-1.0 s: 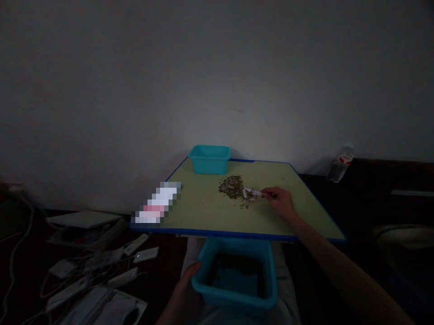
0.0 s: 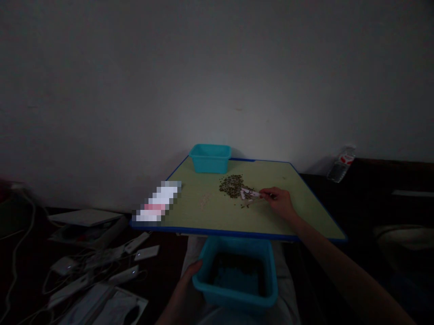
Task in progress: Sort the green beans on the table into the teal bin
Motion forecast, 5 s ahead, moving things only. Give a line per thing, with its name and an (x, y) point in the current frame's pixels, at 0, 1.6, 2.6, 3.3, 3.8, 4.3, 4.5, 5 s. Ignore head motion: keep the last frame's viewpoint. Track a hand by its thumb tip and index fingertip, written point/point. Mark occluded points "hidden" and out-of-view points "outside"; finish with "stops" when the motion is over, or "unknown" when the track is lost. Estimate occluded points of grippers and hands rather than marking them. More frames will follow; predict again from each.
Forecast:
small white plastic scraper: (250, 193) (254, 194) (249, 195) (249, 195) (248, 194) (244, 196) (243, 199) (254, 197)
right hand: (263, 194)/(259, 193) (268, 194)/(263, 193) (261, 196)/(257, 195) (261, 197)/(256, 196) (261, 197)/(256, 196) (257, 200)/(252, 198) (256, 202)/(250, 200) (267, 202)/(262, 202)

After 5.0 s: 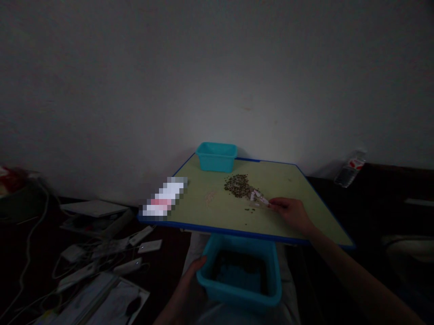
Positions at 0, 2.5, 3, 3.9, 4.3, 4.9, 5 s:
small white plastic scraper: (259, 198) (250, 221) (269, 202) (266, 199) stops
right hand: (273, 204)/(268, 203) (265, 229)/(260, 228) (285, 210)/(281, 208) (280, 207)/(276, 205) (277, 206)/(273, 203) stops

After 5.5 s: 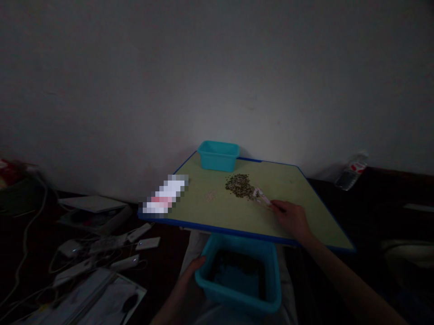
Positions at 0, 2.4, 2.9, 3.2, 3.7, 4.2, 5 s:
small white plastic scraper: (262, 197) (260, 196) (258, 197) (258, 197) (260, 196) (255, 195) (274, 212)
right hand: (275, 205)/(270, 203) (272, 205)/(267, 203) (271, 206)/(266, 203) (271, 207)/(266, 205) (271, 205)/(267, 203) (267, 204)/(263, 201) (289, 218)/(285, 216)

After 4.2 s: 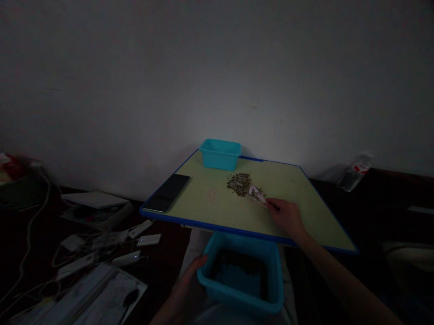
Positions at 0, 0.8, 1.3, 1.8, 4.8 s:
small white plastic scraper: (257, 194) (276, 212) (255, 208) (243, 204) (257, 183)
teal plastic bin: (241, 272) (239, 269) (232, 265) (224, 262) (224, 261)
left hand: (211, 254)/(226, 254) (209, 251)/(223, 252) (202, 249)/(215, 246) (195, 248)/(206, 248) (199, 248)/(207, 244)
right hand: (269, 204)/(265, 200) (291, 218)/(287, 216) (273, 212)/(266, 213) (258, 206)/(254, 210) (266, 188)/(264, 188)

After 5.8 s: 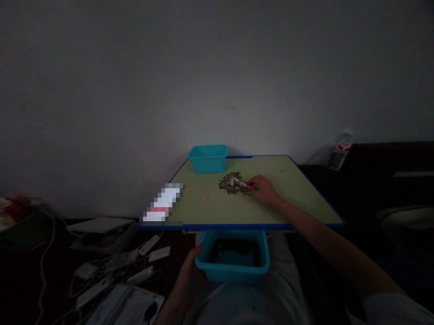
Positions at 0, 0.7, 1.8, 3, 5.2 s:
small white plastic scraper: (239, 182) (238, 187) (238, 188) (250, 184) (260, 189)
right hand: (248, 187)/(246, 187) (249, 190)/(246, 190) (248, 191)/(246, 191) (261, 187)/(259, 187) (273, 189)/(270, 191)

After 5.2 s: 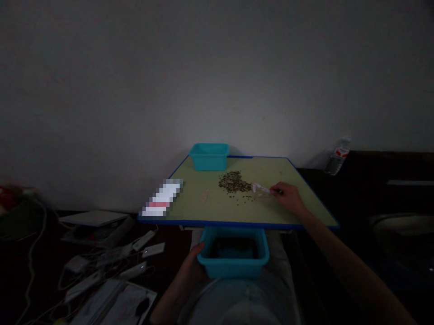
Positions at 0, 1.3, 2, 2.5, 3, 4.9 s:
small white plastic scraper: (260, 190) (243, 186) (239, 188) (237, 189) (240, 183) (246, 207)
right hand: (273, 190)/(270, 192) (254, 189)/(251, 189) (250, 190)/(247, 191) (248, 190)/(245, 191) (249, 186)/(246, 186) (258, 212)/(255, 213)

